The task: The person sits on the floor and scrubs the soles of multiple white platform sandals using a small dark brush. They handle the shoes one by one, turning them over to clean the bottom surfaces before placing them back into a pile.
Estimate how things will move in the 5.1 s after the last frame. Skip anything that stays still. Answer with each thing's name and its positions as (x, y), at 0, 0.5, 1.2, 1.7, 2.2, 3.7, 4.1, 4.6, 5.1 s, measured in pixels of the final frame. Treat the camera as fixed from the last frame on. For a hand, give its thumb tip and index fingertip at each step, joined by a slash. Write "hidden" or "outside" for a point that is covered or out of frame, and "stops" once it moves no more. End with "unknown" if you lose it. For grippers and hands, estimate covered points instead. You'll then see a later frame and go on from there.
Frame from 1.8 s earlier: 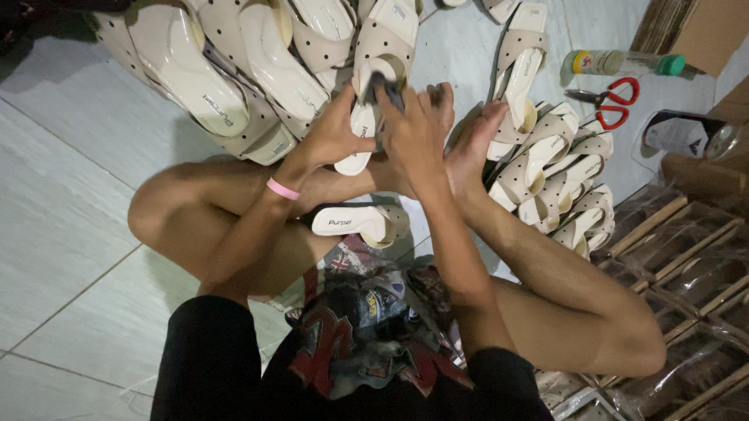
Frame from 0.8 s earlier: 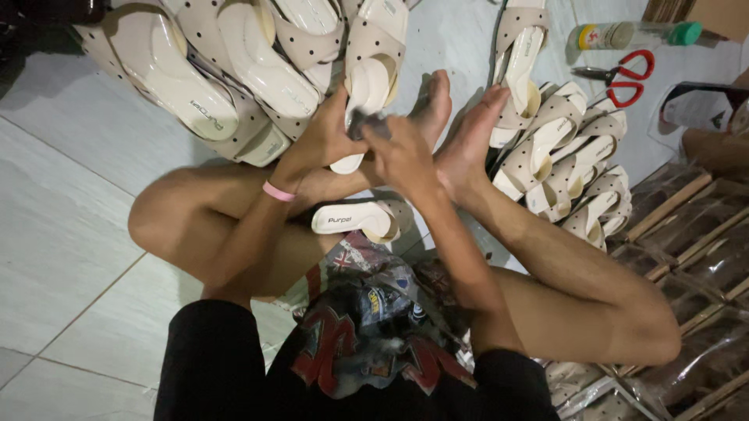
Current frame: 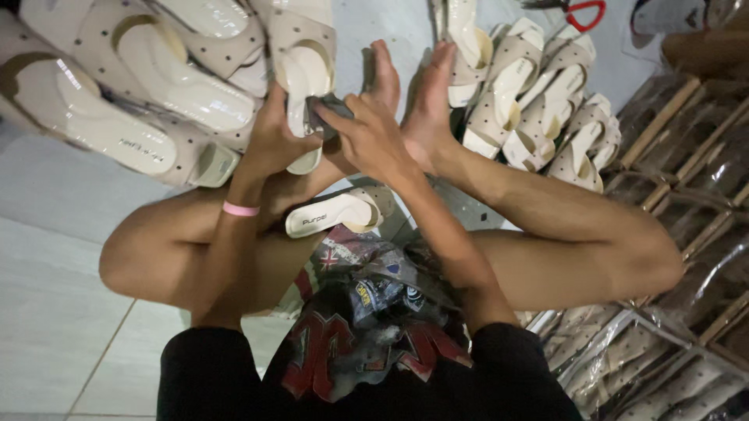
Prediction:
small dark scrubbing pad: (324, 112) (433, 93) hidden hidden (466, 94) hidden hidden outside outside
cream polka-dot sandal: (303, 70) (379, 135) (310, 104) (254, 59) (242, 48) outside hidden hidden hidden
cream polka-dot sandal: (339, 213) (339, 213) (471, 109) (364, 97) (335, 115) (735, 155) hidden hidden hidden
cream polka-dot sandal: hidden hidden hidden hidden hidden hidden outside outside (256, 121)
cream polka-dot sandal: hidden hidden hidden hidden hidden hidden outside outside (303, 200)
left hand: (321, 136)/(296, 72) (365, 189)/(370, 146) (308, 128)/(286, 89) (303, 91)/(276, 65) (312, 102)/(263, 62) (253, 113)/(236, 91) (195, 30)/(156, 4) outside (300, 152)/(230, 120)
right hand: (345, 130)/(324, 112) (403, 117)/(428, 90) (520, 121)/(517, 103) (406, 119)/(401, 98) (438, 109)/(404, 84) (375, 45)/(341, 34) (398, 39)/(385, 23) (366, 27)/(371, 14) (362, 13)/(365, 3)

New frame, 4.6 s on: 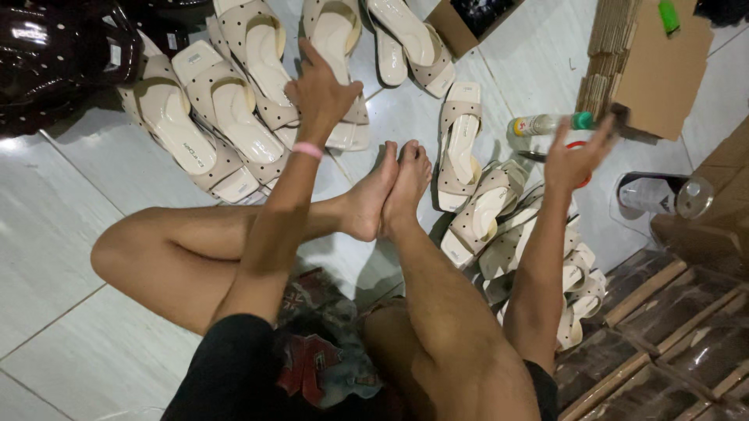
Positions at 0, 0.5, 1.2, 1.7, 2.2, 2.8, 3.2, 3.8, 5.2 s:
small dark scrubbing pad: (616, 115) (587, 134) (567, 170) (579, 161) (544, 118) (598, 88) (570, 69) (322, 124) (310, 106)
clear bottle with green cap: (552, 124) (548, 124) (572, 145) (524, 140) (488, 109) stops
cream polka-dot sandal: (332, 35) (318, 175) (261, 101) (282, 101) (286, 99) (291, 113) (292, 113) (286, 101) (289, 111)
cream polka-dot sandal: (342, 94) (325, 244) (314, 217) stops
left hand: (360, 88)/(297, 38) (336, 209)/(298, 172) (256, 113)/(259, 96) (299, 146)/(254, 87) (296, 147)/(258, 85) (302, 151)/(265, 91) (302, 152)/(265, 94) (311, 175)/(255, 105) (308, 172)/(263, 114)
right hand: (411, 144)/(413, 143) (411, 134)/(412, 136) (405, 145)/(409, 146) (404, 143)/(419, 142) (396, 131)/(401, 132) (398, 137)/(401, 138) (423, 110)/(424, 89) (333, 155)/(323, 130) (311, 139)/(294, 113)

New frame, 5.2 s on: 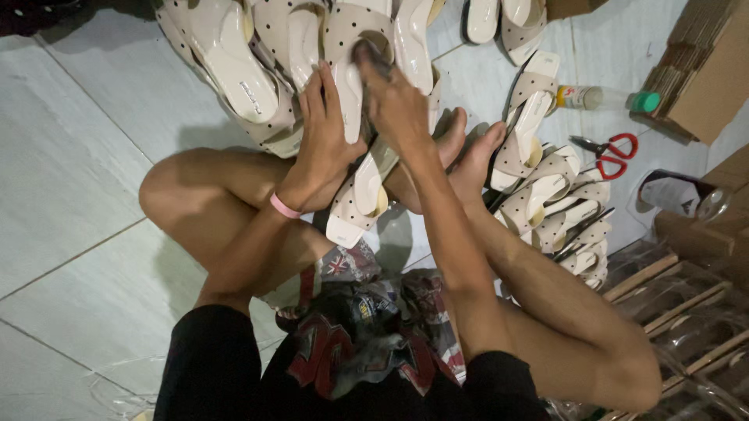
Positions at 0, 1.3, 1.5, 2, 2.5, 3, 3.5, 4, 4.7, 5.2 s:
small dark scrubbing pad: (370, 58) (407, 183) (408, 173) (392, 177) (397, 170) (402, 170) (408, 168) (399, 181) (402, 188) (395, 177)
cream polka-dot sandal: (349, 64) (396, 86) stops
cream polka-dot sandal: (362, 194) (362, 194) (396, 161) (394, 155) (394, 158) (392, 158) (393, 156) (395, 157) (393, 160) (391, 163)
left hand: (358, 135)/(321, 65) (390, 157)/(376, 104) (389, 225)/(379, 158) (385, 216)/(375, 150) (385, 215)/(372, 151) (385, 219)/(372, 153) (388, 218)/(371, 153) (385, 221)/(371, 157) (381, 220)/(370, 156) (382, 226)/(366, 156)
right hand: (366, 97)/(350, 66) (411, 203)/(403, 179) (404, 198)/(402, 174) (406, 190)/(388, 173) (411, 186)/(393, 168) (411, 181)/(396, 157) (409, 188)/(400, 160) (406, 200)/(390, 183) (411, 208)/(396, 192) (408, 197)/(391, 176)

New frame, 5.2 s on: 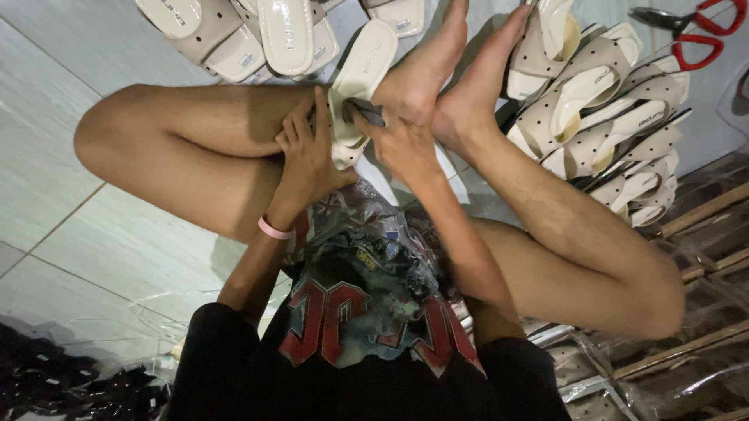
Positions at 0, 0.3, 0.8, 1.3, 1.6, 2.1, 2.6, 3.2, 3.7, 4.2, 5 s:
small dark scrubbing pad: (363, 112) (366, 136) (366, 121) (368, 92) (440, 50) (437, 51) (426, 61) (441, 74) (725, 255) outside outside
cream polka-dot sandal: (286, 23) (286, 23) (286, 23) (286, 23) (286, 23) (286, 23) outside outside (681, 110) (686, 130) hidden
cream polka-dot sandal: (356, 94) (358, 94) (356, 94) (354, 92) (341, 80) (302, 44) (268, 7) outside (600, 142) (633, 167) hidden
cream polka-dot sandal: (396, 11) (396, 11) (396, 11) (396, 11) (396, 11) (396, 11) (396, 11) (396, 11) (396, 11) (396, 11) outside
left hand: (352, 173)/(316, 91) (348, 172)/(316, 92) (348, 174)/(318, 92) (349, 170)/(317, 91) (341, 157)/(296, 99) (323, 146)/(256, 91) (322, 118)/(229, 34) (343, 52)/outside (550, 194)/(593, 102) (577, 197)/(602, 146) outside
right hand: (381, 136)/(356, 112) (392, 144)/(364, 139) (400, 84)/(382, 61) (410, 76)/(402, 52) (441, 65)/(438, 38) (436, 61)/(515, 17) (435, 69)/(488, 29) (447, 98)/(454, 74) (665, 258)/(688, 249) (731, 141)/outside outside

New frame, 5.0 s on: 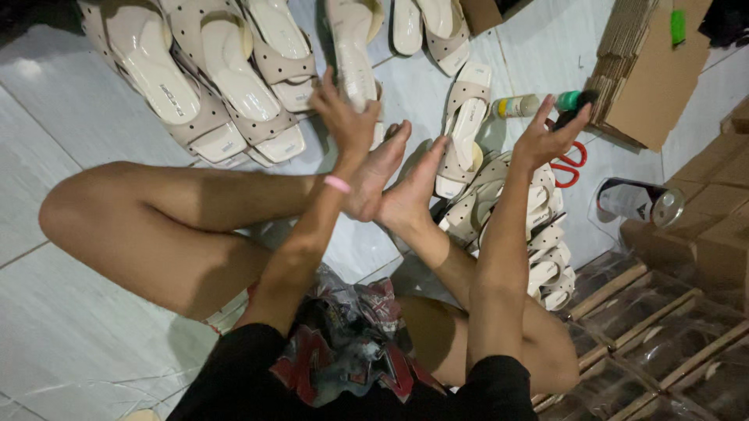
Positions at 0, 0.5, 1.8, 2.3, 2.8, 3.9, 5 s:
small dark scrubbing pad: (578, 108) (585, 119) (587, 125) (378, 173) (376, 153) (385, 168) (371, 193)
cream polka-dot sandal: (353, 53) (341, 159) (345, 167) (357, 160) (357, 158) (368, 166) (370, 167)
cream polka-dot sandal: (365, 111) (330, 225) (327, 187) stops
left hand: (372, 100)/(325, 66) (324, 214)/(312, 173) (362, 222)/(320, 151) (368, 212)/(326, 154) (368, 214)/(328, 155) (370, 227)/(339, 156) (369, 230)/(339, 159)
right hand: (549, 100)/(585, 103) (567, 101)/(599, 105) (516, 125)/(533, 96) (381, 195)/(376, 172) (379, 177)/(372, 155) (377, 172)/(400, 140) (376, 213)/(362, 189)

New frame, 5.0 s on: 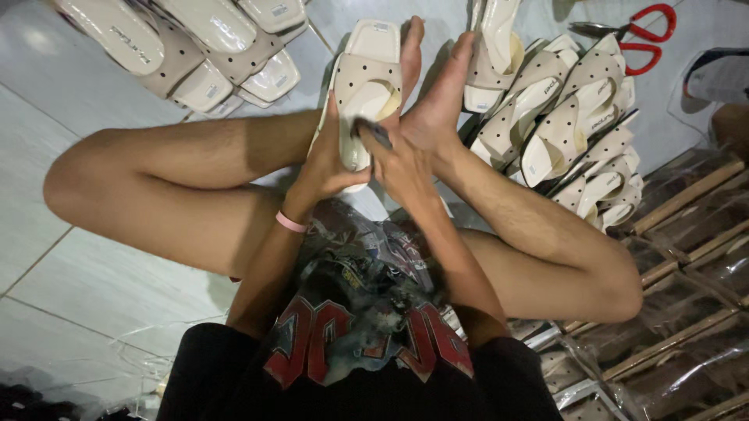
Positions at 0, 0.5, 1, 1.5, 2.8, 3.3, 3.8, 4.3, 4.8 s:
small dark scrubbing pad: (371, 131) (376, 154) (364, 121) (460, 134) (425, 119) (420, 104) (400, 113) (398, 115) (402, 110)
cream polka-dot sandal: (364, 103) (360, 108) (358, 104) (379, 89) (359, 61) stops
cream polka-dot sandal: (320, 126) (320, 126) (320, 126) (320, 126) (389, 100) (389, 103) (390, 104) (393, 104) (389, 116)
left hand: (372, 175)/(328, 92) (367, 170)/(324, 90) (372, 178)/(323, 92) (375, 154)/(347, 122) (356, 134)/(369, 115) (349, 130)/(364, 116) (346, 131)/(362, 117) (346, 131)/(363, 119) (345, 138)/(364, 125)
right hand: (379, 154)/(359, 128) (379, 172)/(358, 143) (369, 149)/(358, 113) (455, 161)/(457, 136) (422, 149)/(417, 114) (389, 121)/(404, 84) (390, 127)/(406, 83) (386, 122)/(401, 81) (415, 124)/(392, 116)

